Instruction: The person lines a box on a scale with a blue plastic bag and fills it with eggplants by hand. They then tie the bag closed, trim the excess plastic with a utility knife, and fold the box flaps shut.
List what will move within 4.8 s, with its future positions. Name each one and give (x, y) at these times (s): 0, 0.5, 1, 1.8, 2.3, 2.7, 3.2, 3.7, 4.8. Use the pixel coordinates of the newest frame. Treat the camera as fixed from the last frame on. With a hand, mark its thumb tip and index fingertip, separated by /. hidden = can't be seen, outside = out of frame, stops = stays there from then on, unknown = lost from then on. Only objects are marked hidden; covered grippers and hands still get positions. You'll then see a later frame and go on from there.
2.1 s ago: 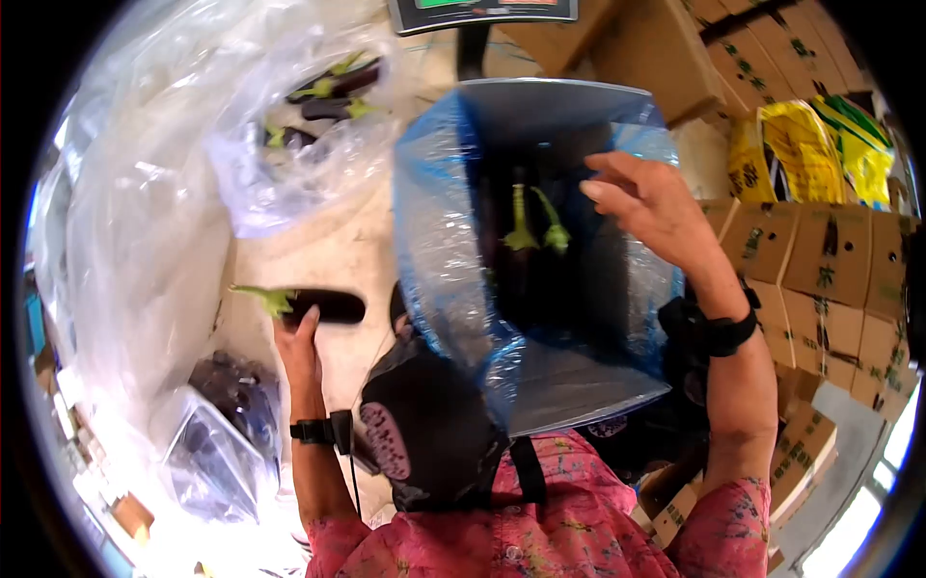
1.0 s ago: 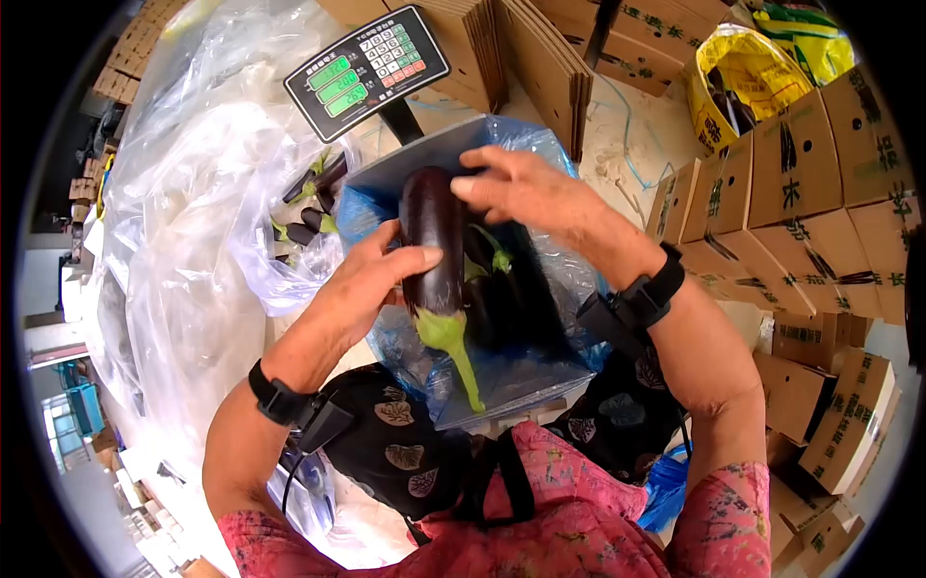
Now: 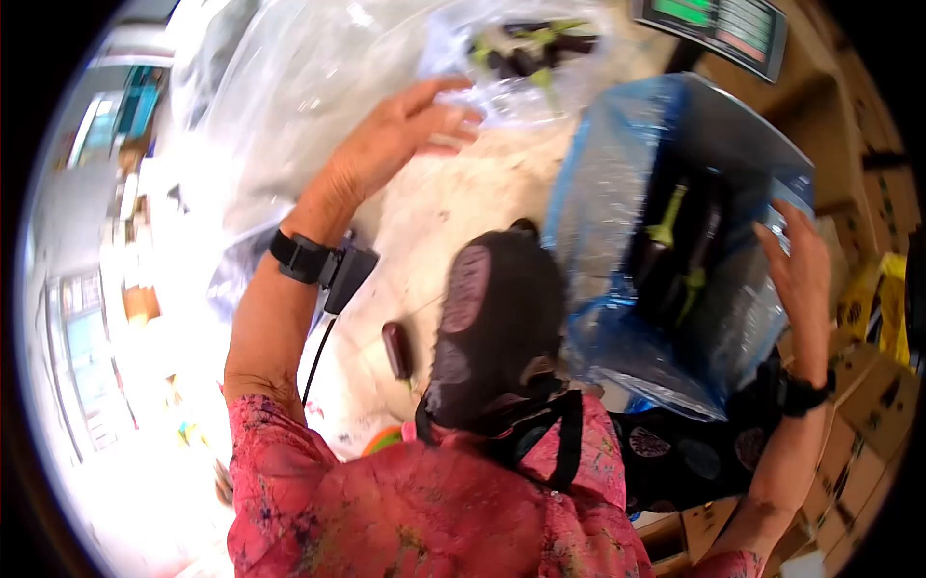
reddish purple eggplant: (396, 350) (402, 346) (356, 230) (816, 250) (799, 260) (771, 208) (702, 200) (694, 204) (688, 209)
left hand: (467, 127)/(475, 107) (413, 357)/(392, 342) (342, 243)/(368, 221) (770, 305)/(748, 163) (756, 312)/(736, 185) (756, 226)/(724, 161) (698, 236)/(671, 165) (696, 229)/(670, 167) (707, 234)/(706, 191)
right hand: (765, 227)/(777, 203) (695, 239)/(702, 218) (722, 246)/(726, 220) (802, 251)/(763, 188) (794, 258)/(752, 193) (798, 205)/(773, 192) (716, 292)/(717, 283) (686, 311)/(685, 301) (857, 301)/(851, 278)

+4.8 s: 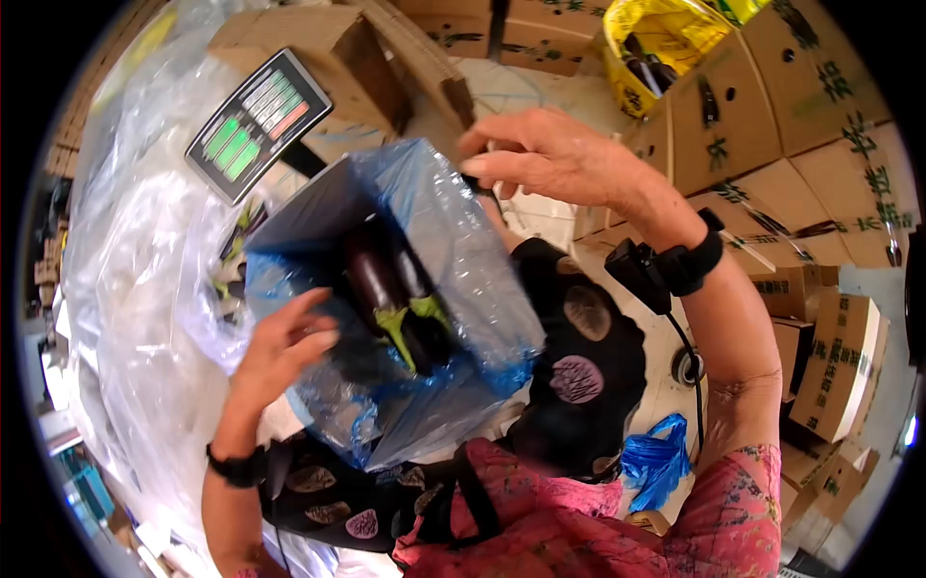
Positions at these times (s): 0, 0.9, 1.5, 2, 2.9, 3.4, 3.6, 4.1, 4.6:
utility knife: (303, 320) (303, 320) (303, 320) (303, 320) (266, 408) (271, 371) (261, 360) (259, 355) (258, 369)
large translucent plastic sheet: (137, 318) (137, 318) (137, 318) (137, 318) (137, 318) (170, 511) (173, 558) (172, 549) (159, 522)
left hand: (327, 336)/(320, 295) (306, 460)/(301, 451) (343, 427)/(336, 418) (344, 338)/(339, 317) (249, 456)/(233, 449) (308, 566)/(310, 565) outside outside outside
right hand: (469, 182)/(467, 162) (605, 272)/(604, 267) (632, 172)/(625, 163) (290, 448)/(309, 437) (253, 435)/(246, 422) (260, 414)/(256, 411) (255, 413)/(249, 402) (253, 412)/(245, 399) (250, 421)/(244, 412)

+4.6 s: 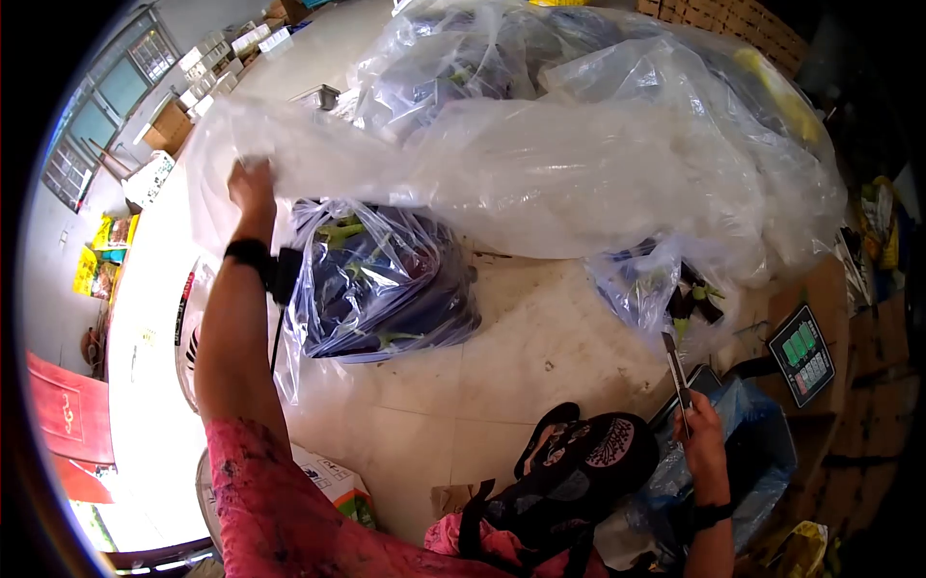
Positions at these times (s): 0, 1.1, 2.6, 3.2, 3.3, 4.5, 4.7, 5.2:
box lined with blue plastic: (731, 462) (731, 462) (694, 463) (709, 442) stops
utility knife: (679, 379) (695, 399) (735, 488) (793, 468) (804, 457) (715, 414) (709, 419) (701, 389)
large translucent plastic sheet: (528, 166) (548, 181) stops
full knotted bag of eggplants: (383, 279) (378, 286) (413, 281) (413, 281) (413, 281) (389, 288) (398, 296) (420, 305)
left hand: (266, 162)/(262, 163) (331, 210)/(314, 198) (648, 420)/(645, 415) (604, 365)/(602, 362) (574, 366)/(573, 362) (397, 251)/(393, 259) (404, 285)/(398, 304) (497, 227)/(494, 241)
right hand: (689, 410)/(683, 392) (735, 450)/(731, 431) (761, 485)/(753, 487) (786, 476)/(783, 475) (790, 463)/(787, 463) (709, 452)/(700, 458) (707, 460)/(695, 465) (700, 419)/(688, 424)

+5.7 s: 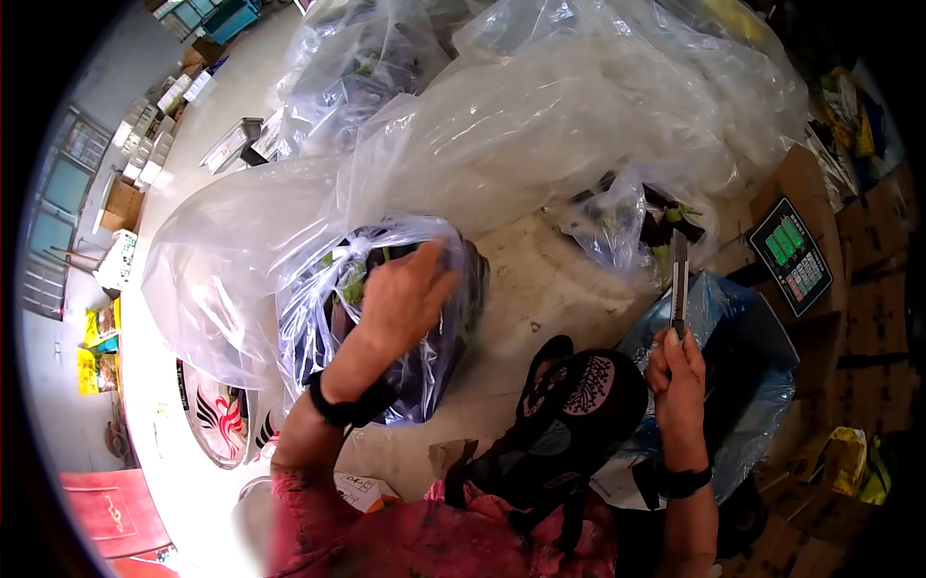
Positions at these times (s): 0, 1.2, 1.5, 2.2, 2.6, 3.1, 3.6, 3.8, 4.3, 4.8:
utility knife: (679, 290) (541, 221) (423, 233) (343, 289) (328, 305) (336, 316) (334, 310) (329, 315) (348, 319) hidden
full knotted bag of eggplants: (379, 318) (379, 310) (370, 312) stops
left hand: (445, 267)/(438, 234) (302, 222)/(303, 216) (327, 263)/(320, 248) (294, 298)/(304, 294) (288, 303)/(301, 302) (288, 311)/(304, 314) (286, 312)/(300, 316) (283, 317)/(296, 322) (303, 320)/(311, 320) (296, 320)/(306, 320)
right hand: (675, 331)/(660, 338) (564, 263)/(550, 275) (445, 273)/(455, 270) (357, 313)/(378, 308) (341, 328)/(356, 319) (346, 336)/(361, 327) (344, 331)/(361, 324) (343, 336)/(363, 332) (350, 340)/(370, 337) (343, 340)/(361, 333)

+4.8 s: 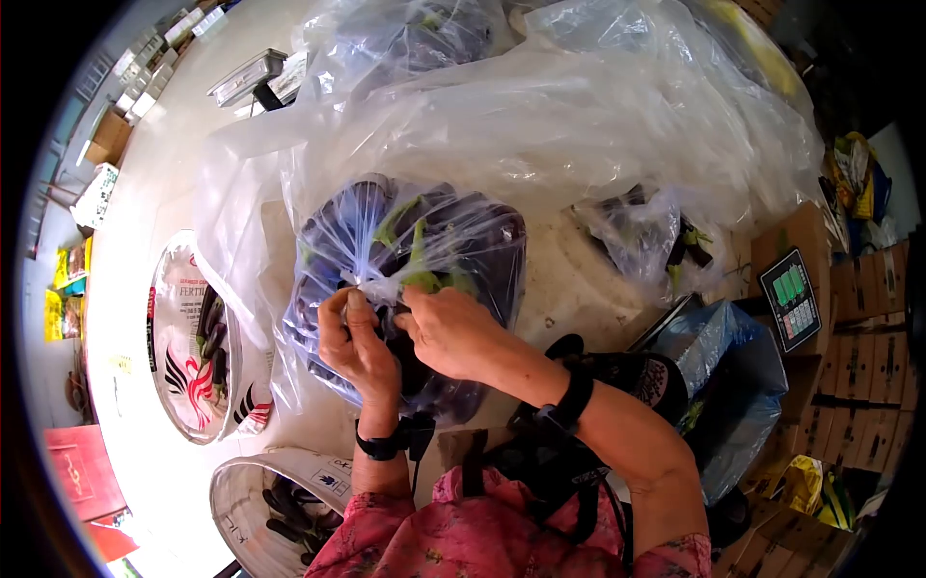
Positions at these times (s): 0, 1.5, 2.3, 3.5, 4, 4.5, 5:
utility knife: hidden (380, 242) (427, 349) (416, 368) (429, 332) (434, 341) (384, 323)
full knotted bag of eggplants: (407, 292) (386, 299) (392, 305) (377, 313) (382, 330) (369, 332) (355, 326)
left hand: (352, 295)/(361, 296) (357, 353)/(354, 345) (389, 372)/(384, 363) (379, 361)/(367, 359) (396, 363)/(383, 361) (402, 365)/(389, 360) (395, 378)/(383, 372)
right hand: (406, 325)/(425, 318) (416, 259)/(427, 240) (458, 382)/(479, 381) (429, 393)/(448, 390) (450, 374)/(463, 377) (450, 371)/(466, 381) (416, 365)/(432, 363)

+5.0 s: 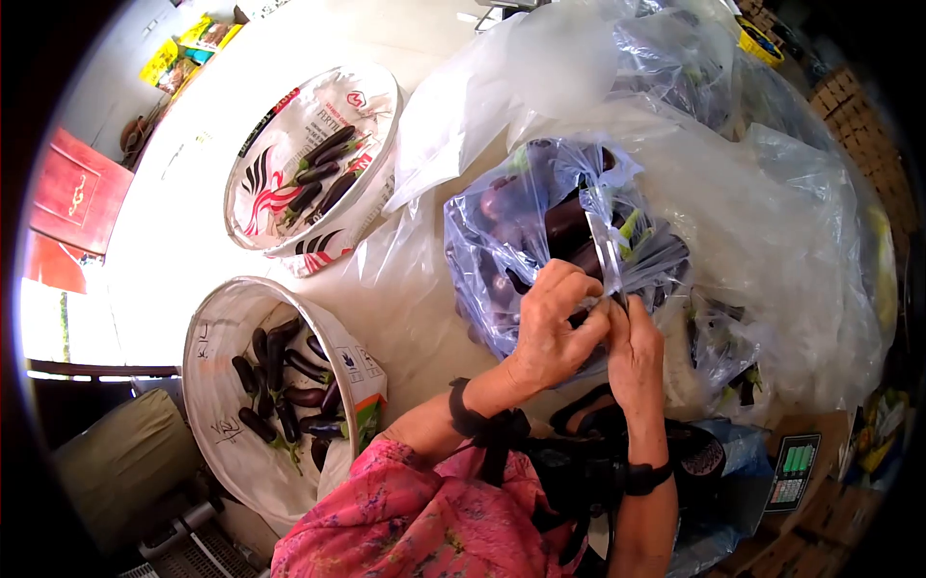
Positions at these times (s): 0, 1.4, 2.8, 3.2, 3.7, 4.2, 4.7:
utility knife: (606, 260) (597, 315) (619, 311) (673, 288) (500, 221) (558, 272) (570, 279)
full knotted bag of eggplants: (564, 246) (601, 271) (577, 276) (604, 288) (604, 267) (607, 272) (621, 276)
left hand: (597, 307)/(595, 295) (581, 313)/(584, 304) (427, 250)/(424, 232) (525, 275)/(528, 233) (508, 241)/(520, 228) (548, 287)/(540, 285) (565, 315)/(552, 310)
right hand: (612, 309)/(615, 317) (597, 356)/(607, 363) (623, 362)/(621, 368) (659, 334)/(649, 339) (560, 266)/(583, 244) (592, 288)/(589, 304) (600, 304)/(602, 309)

